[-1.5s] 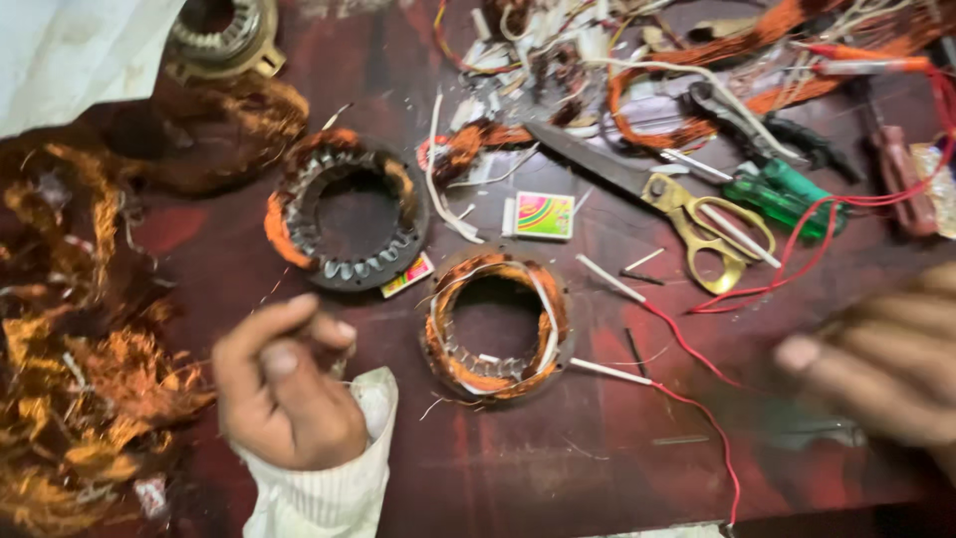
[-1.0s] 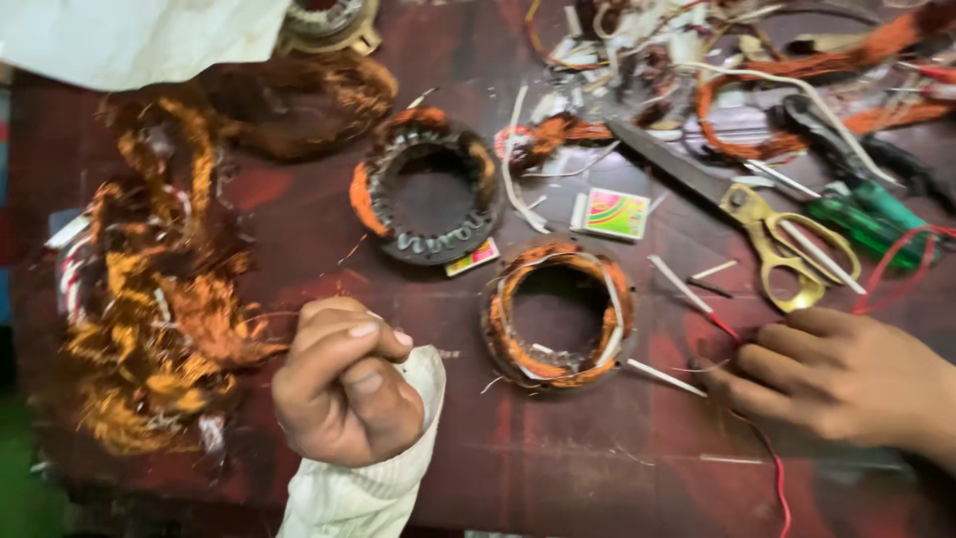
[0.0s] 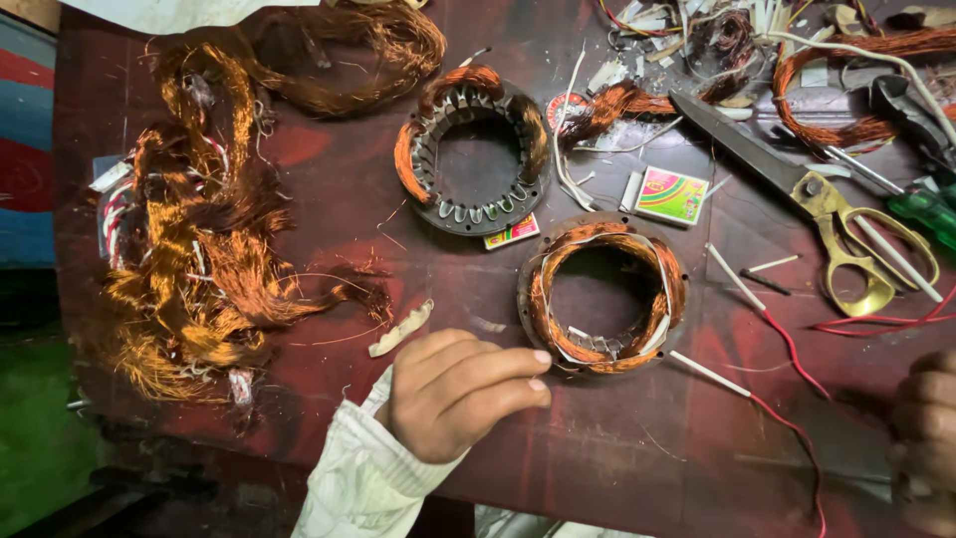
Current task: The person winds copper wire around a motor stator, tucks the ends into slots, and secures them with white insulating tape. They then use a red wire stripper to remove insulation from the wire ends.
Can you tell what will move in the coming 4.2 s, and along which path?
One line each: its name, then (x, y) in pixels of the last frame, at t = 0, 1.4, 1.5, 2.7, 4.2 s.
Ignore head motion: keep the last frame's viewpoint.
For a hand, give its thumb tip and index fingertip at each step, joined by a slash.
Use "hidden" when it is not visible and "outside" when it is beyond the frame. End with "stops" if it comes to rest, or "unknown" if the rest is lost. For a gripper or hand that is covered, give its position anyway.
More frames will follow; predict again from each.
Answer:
long dark insulating sleeve: hidden hidden hidden (565, 403) (539, 359)
left hand: (522, 395)/(531, 382) (552, 365)/(529, 352) (548, 365)/(536, 352) (532, 367)/(553, 349) (542, 368)/(534, 339)
right hand: (876, 472)/(894, 452) (667, 489)/(657, 480) (651, 480)/(630, 465) (572, 394)/(593, 387) (595, 397)/(568, 367)

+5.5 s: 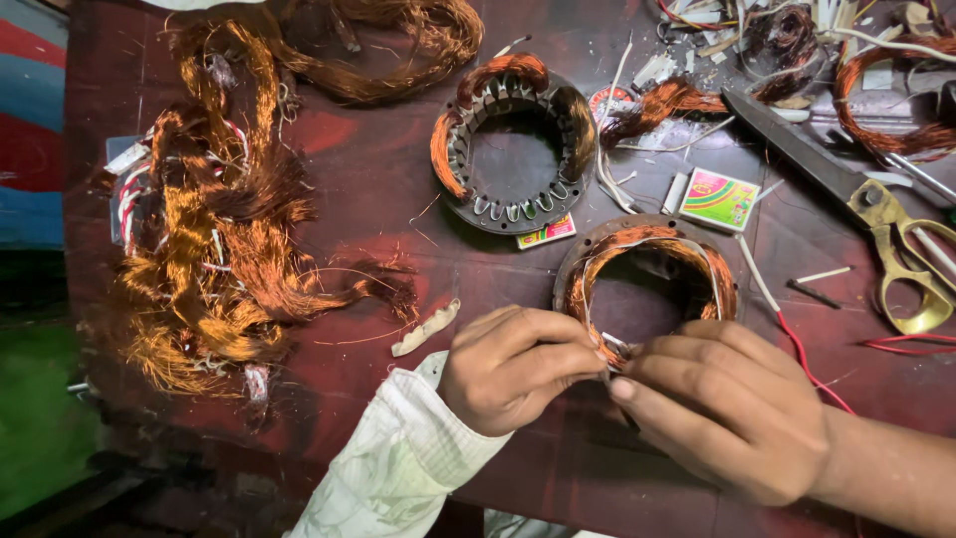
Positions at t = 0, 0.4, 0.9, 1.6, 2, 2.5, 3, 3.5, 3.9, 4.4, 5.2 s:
long dark insulating sleeve: (620, 407) hidden hidden hidden hidden (620, 368) (626, 384) stops
left hand: (596, 372)/(591, 355) (602, 368)/(584, 336) (589, 357)/(587, 342) (590, 357)/(581, 337) (591, 359)/(585, 341) (596, 367)/(596, 348) (592, 375)/(582, 353) (612, 302)/(606, 253) (649, 301)/(661, 289) (644, 336)/(655, 315) (672, 366)/(672, 347)
right hand: (633, 402)/(640, 377) (618, 375)/(635, 353) (624, 372)/(628, 352) (620, 378)/(625, 352) (629, 397)/(631, 368) (659, 407)/(638, 384) (699, 386)/(729, 386) outside (857, 300)/(864, 287) (850, 303)/(874, 262) (752, 369)/(778, 343)

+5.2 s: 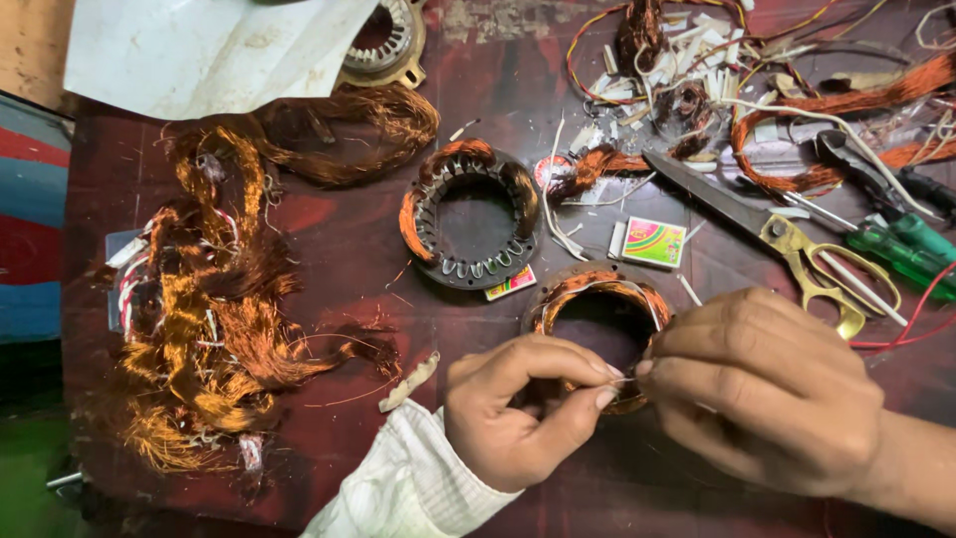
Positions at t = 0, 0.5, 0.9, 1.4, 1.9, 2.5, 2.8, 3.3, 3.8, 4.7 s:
short dark insulating sleeve: (749, 316) (749, 316) (749, 316) (749, 316) (749, 316) (749, 316) (750, 320) (698, 368) (706, 373) (671, 362)
left hand: (596, 390)/(590, 373) (598, 372)/(594, 359) (610, 383)/(577, 319) (613, 377)/(596, 358) (605, 369)/(593, 354) (604, 367)/(586, 349) (608, 375)/(614, 359) stops
right hand: (654, 384)/(659, 359) (692, 352)/(704, 328) (831, 301)/(830, 266) (795, 267)/(808, 242) (779, 260)/(823, 237) (783, 297)/(813, 277) (768, 339)/(768, 308) (724, 386)/(743, 357) (744, 373)/(755, 356) (707, 373)/(713, 347)

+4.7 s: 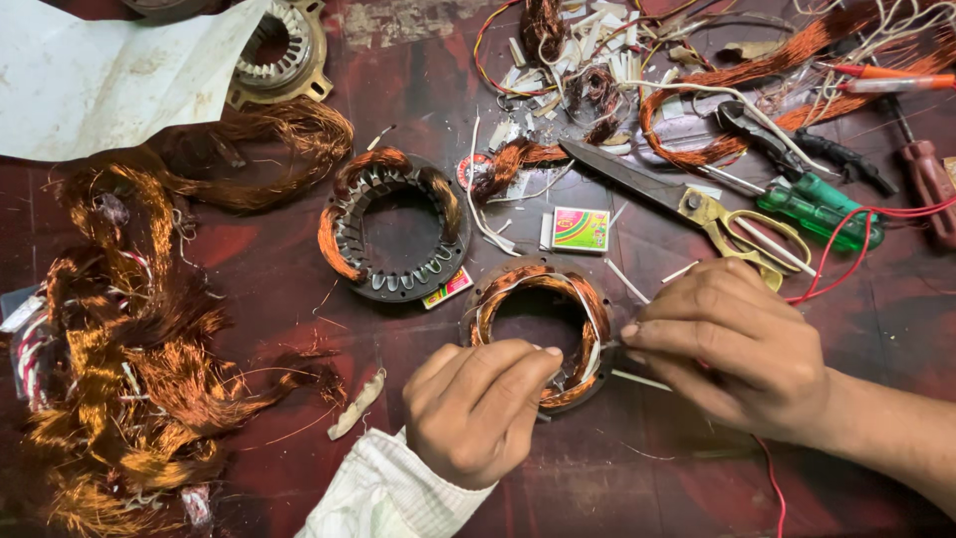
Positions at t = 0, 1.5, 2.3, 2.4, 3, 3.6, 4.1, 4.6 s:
short dark insulating sleeve: (612, 344) (594, 371) (591, 363) (590, 360) (581, 358) (566, 359) (577, 362) hidden
left hand: (543, 368)/(549, 351) (550, 379)/(569, 352) (554, 377)/(567, 349) (557, 376)/(567, 348) (572, 375)/(561, 342) (548, 362)/(553, 335) (555, 368)/(556, 343) (493, 423)/(497, 363)
right hand: (638, 351)/(637, 326) (612, 369)/(615, 344) (607, 366)/(605, 336) (605, 366)/(605, 335) (595, 361)/(596, 333) (589, 359)/(581, 337) (590, 364)/(595, 337) (573, 408)/(571, 395)

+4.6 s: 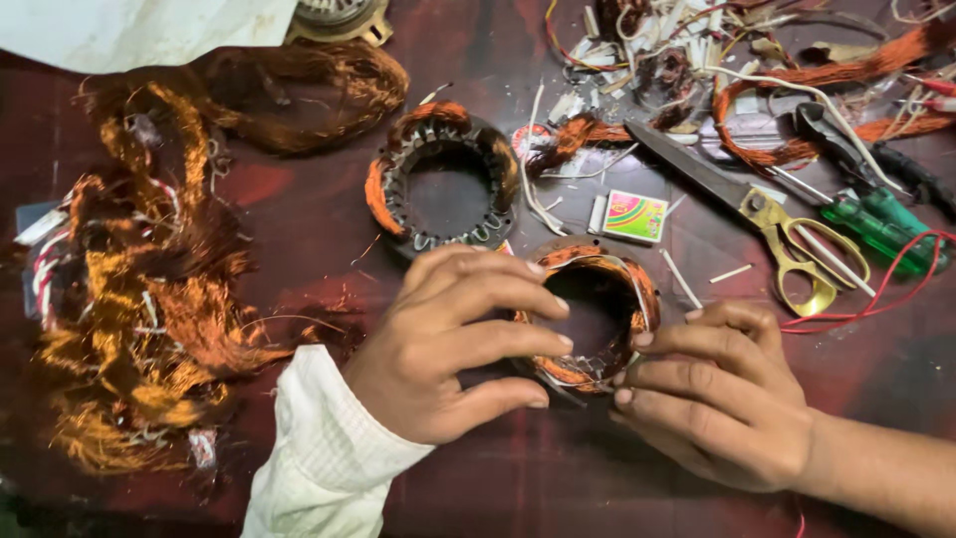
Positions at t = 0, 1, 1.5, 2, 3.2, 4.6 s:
left hand: (542, 404)/(561, 343) (555, 399)/(558, 387) (564, 402)/(565, 384) (567, 406)/(560, 392) (493, 328)/(520, 307) (525, 362)/(524, 354)
right hand: (619, 401)/(626, 386) (588, 405)/(598, 374) (588, 418)/(596, 383) (600, 403)/(595, 391) (603, 409)/(593, 394) (612, 413)/(596, 395)

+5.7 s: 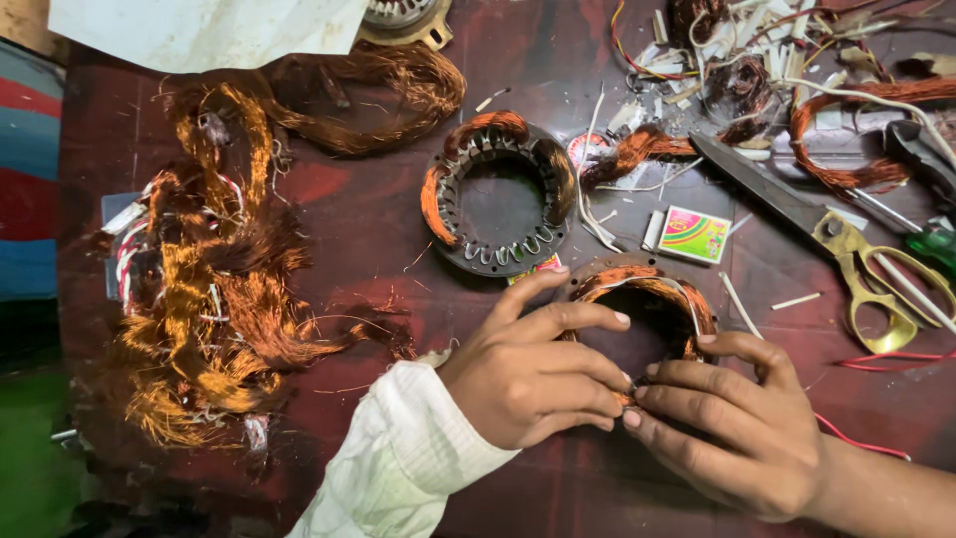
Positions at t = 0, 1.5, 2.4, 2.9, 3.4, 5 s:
left hand: (604, 422)/(610, 412) (629, 427)/(597, 414) (632, 430)/(604, 409) (624, 428)/(592, 409) (635, 446)/(601, 402) outside
right hand: (643, 425)/(636, 408) (708, 450)/(701, 421) (725, 423)/(754, 410) (743, 422)/(757, 399) outside outside

